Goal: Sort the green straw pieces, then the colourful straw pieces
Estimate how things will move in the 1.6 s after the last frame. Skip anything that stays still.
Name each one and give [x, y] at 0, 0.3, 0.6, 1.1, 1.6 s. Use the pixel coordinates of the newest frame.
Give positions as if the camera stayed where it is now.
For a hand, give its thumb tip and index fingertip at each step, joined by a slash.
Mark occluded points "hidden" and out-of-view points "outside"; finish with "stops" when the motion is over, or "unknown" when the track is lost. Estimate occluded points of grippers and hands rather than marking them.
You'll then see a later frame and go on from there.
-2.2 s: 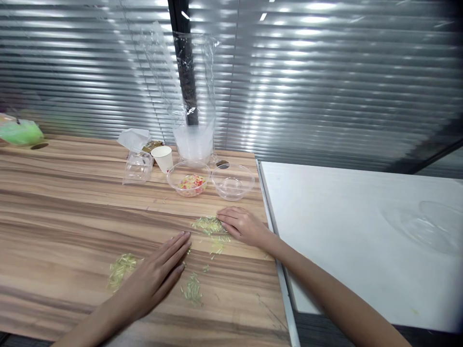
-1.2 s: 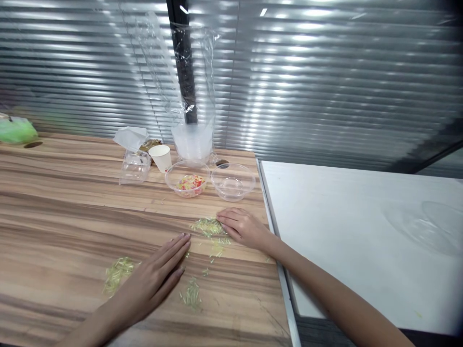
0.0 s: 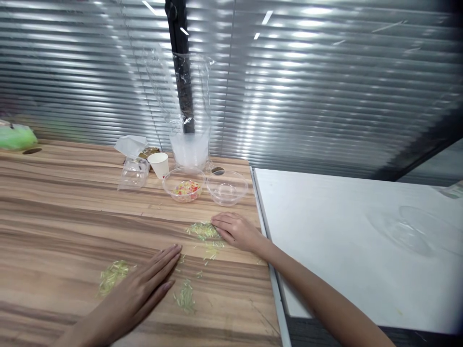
left hand: [170, 285]/[183, 255] [163, 290]/[179, 264] [160, 294]/[178, 272] [160, 294]/[177, 271] [158, 294]/[178, 275]

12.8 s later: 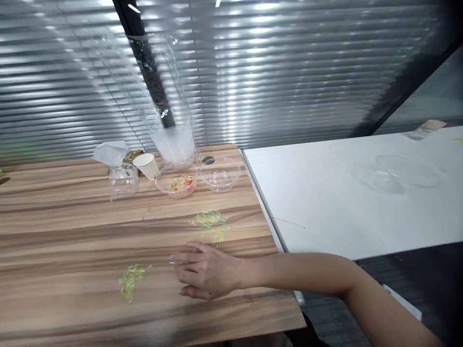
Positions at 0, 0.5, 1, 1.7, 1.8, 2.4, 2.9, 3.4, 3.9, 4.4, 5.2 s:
right hand: [179, 297]/[183, 281] [183, 291]/[176, 282] [193, 259]/[183, 257] [202, 235]/[193, 237] [202, 235]/[193, 236] [201, 241]/[190, 243] [205, 223]/[196, 225] [204, 223]/[196, 226] [204, 227]/[196, 229] [203, 224]/[197, 227] [194, 261]/[185, 262]

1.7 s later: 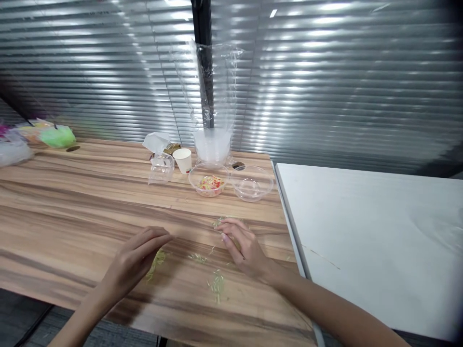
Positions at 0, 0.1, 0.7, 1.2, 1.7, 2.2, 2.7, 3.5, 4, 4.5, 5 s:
small bunch of green straw pieces: [197, 257] [197, 257] [197, 257] [197, 257] [197, 257] [197, 257] [197, 257] [202, 259] [199, 263] [201, 263] [206, 258]
left hand: [158, 245]/[173, 242] [161, 242]/[172, 236] [183, 262]/[183, 238] [187, 270]/[189, 239] [147, 302]/[134, 259] outside/[154, 315] outside/[205, 290] [189, 285]/[191, 250] [188, 308]/[189, 270] [191, 316]/[199, 277] [191, 292]/[199, 260]
right hand: [226, 238]/[217, 237] [227, 238]/[217, 237] [225, 245]/[215, 243] [232, 228]/[222, 227] [230, 227]/[221, 228] [229, 230]/[221, 231] [229, 227]/[222, 228] [213, 261]/[204, 259] [212, 268]/[204, 268] [214, 268]/[206, 271] [221, 257]/[211, 258]

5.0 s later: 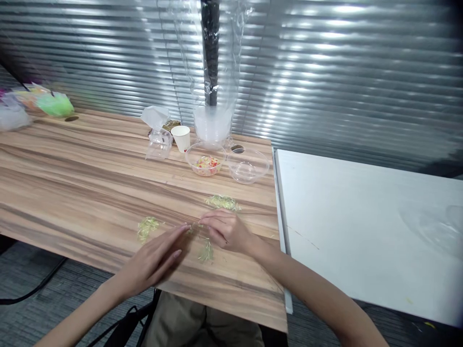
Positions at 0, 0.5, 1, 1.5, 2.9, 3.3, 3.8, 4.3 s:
small bunch of green straw pieces: [195, 227] [200, 224] [204, 221] [202, 220] hidden hidden hidden [191, 232]
left hand: [178, 254]/[187, 228] [185, 243]/[192, 219] [194, 243]/[203, 219] [190, 247]/[198, 221] [192, 245]/[202, 226] [199, 238]/[205, 229] [195, 243]/[200, 230] [182, 244]/[188, 231]
right hand: [208, 228]/[199, 229] [208, 228]/[198, 229] [213, 220]/[206, 224] [213, 219]/[205, 221] [207, 235]/[199, 239] [207, 231]/[202, 236] [209, 229]/[202, 234] [206, 229]/[195, 232]

